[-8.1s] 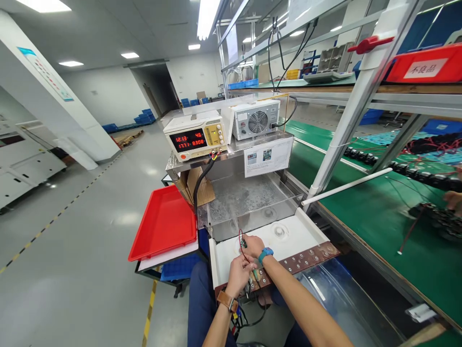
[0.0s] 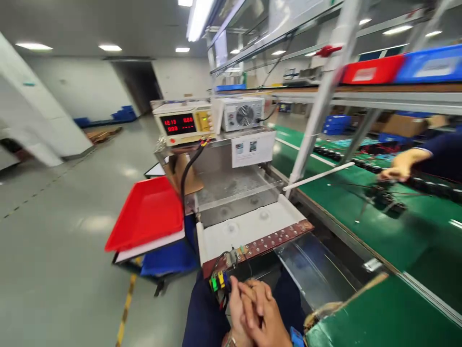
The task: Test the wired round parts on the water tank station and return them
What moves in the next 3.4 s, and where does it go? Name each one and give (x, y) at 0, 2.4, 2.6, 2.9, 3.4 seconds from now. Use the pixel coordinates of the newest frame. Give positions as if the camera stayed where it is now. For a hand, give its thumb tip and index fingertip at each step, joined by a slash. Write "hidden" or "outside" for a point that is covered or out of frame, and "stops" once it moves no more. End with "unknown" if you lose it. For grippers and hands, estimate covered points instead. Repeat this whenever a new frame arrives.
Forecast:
left hand: (233, 278)/(260, 310) (253, 319)/(252, 292) (252, 323)/(251, 292) (250, 322)/(249, 291) (252, 296)/(254, 278)

